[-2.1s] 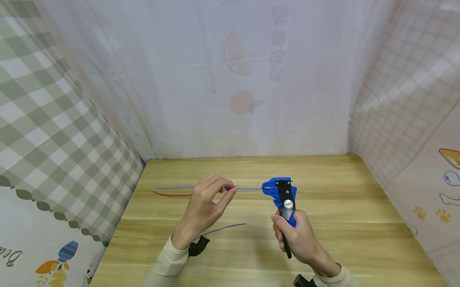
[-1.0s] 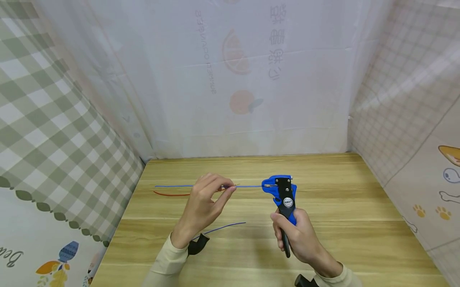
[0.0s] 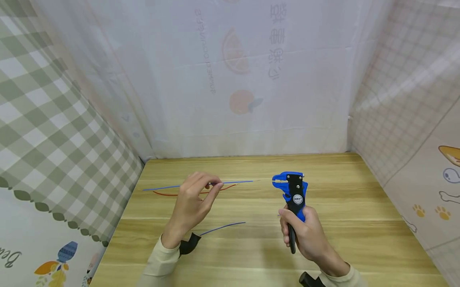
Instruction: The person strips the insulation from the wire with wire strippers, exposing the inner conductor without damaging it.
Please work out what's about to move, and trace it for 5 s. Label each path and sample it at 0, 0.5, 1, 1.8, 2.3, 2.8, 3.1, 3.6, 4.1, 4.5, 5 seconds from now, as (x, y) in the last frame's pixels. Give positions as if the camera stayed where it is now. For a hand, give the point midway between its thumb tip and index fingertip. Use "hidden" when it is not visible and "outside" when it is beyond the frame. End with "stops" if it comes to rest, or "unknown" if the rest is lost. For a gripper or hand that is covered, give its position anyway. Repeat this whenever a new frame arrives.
long blue wire: (201, 185) (199, 187) (197, 188) (196, 190) (197, 192) (197, 194) (198, 194) (198, 195) (199, 196) stops
left hand: (226, 186) (224, 187) (222, 188) (222, 189) (222, 190) (222, 191) (223, 191) (222, 192) stops

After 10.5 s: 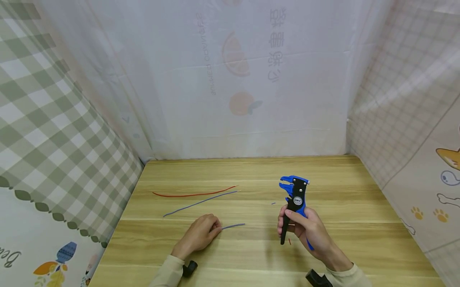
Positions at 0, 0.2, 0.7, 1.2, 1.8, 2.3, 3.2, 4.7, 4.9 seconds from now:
blue and black wire stripper: (297, 203) (297, 203) (296, 203) (296, 204) (294, 205) (289, 208) (284, 211) (279, 212) (279, 212)
short blue wire: (219, 230) (219, 227) (220, 214) (217, 197) (221, 194) (227, 192) (234, 192) (237, 193) (238, 193)
left hand: (225, 232) (225, 230) (225, 218) (222, 202) (224, 197) (230, 196) (234, 196) (238, 197) (238, 197)
right hand: (289, 215) (289, 215) (290, 215) (290, 215) (287, 218) (282, 224) (277, 227) (273, 228) (273, 227)

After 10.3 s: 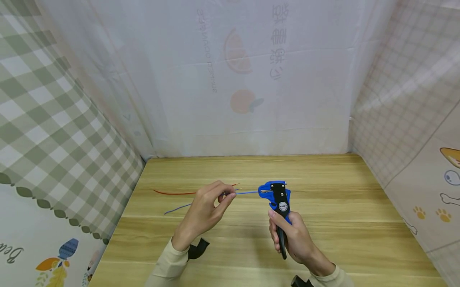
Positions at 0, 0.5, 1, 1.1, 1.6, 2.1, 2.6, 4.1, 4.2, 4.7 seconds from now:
blue and black wire stripper: (282, 208) (282, 208) (286, 207) (286, 207) (291, 205) (294, 206) (295, 207) (299, 191) (298, 190) (291, 184)
short blue wire: (239, 193) (238, 193) (230, 192) (229, 192) (225, 194) (221, 196) (219, 197) (216, 199) stops
left hand: (239, 197) (238, 197) (234, 196) (233, 196) (230, 197) (227, 198) (225, 199) (222, 202) stops
right hand: (277, 224) (277, 223) (281, 221) (281, 221) (284, 218) (285, 219) (285, 220) (291, 200) (290, 198) (283, 192)

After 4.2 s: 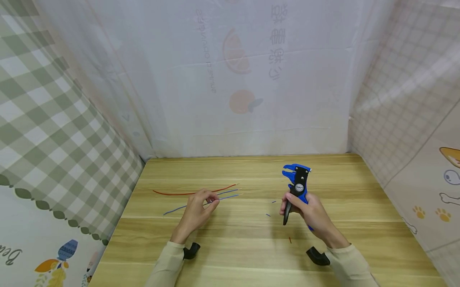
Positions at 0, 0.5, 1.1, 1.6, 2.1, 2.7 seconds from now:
blue and black wire stripper: (298, 190) (291, 184) (282, 180) (274, 177) (267, 177) hidden
right hand: (290, 198) (284, 192) (278, 188) (273, 187) (270, 186) unknown

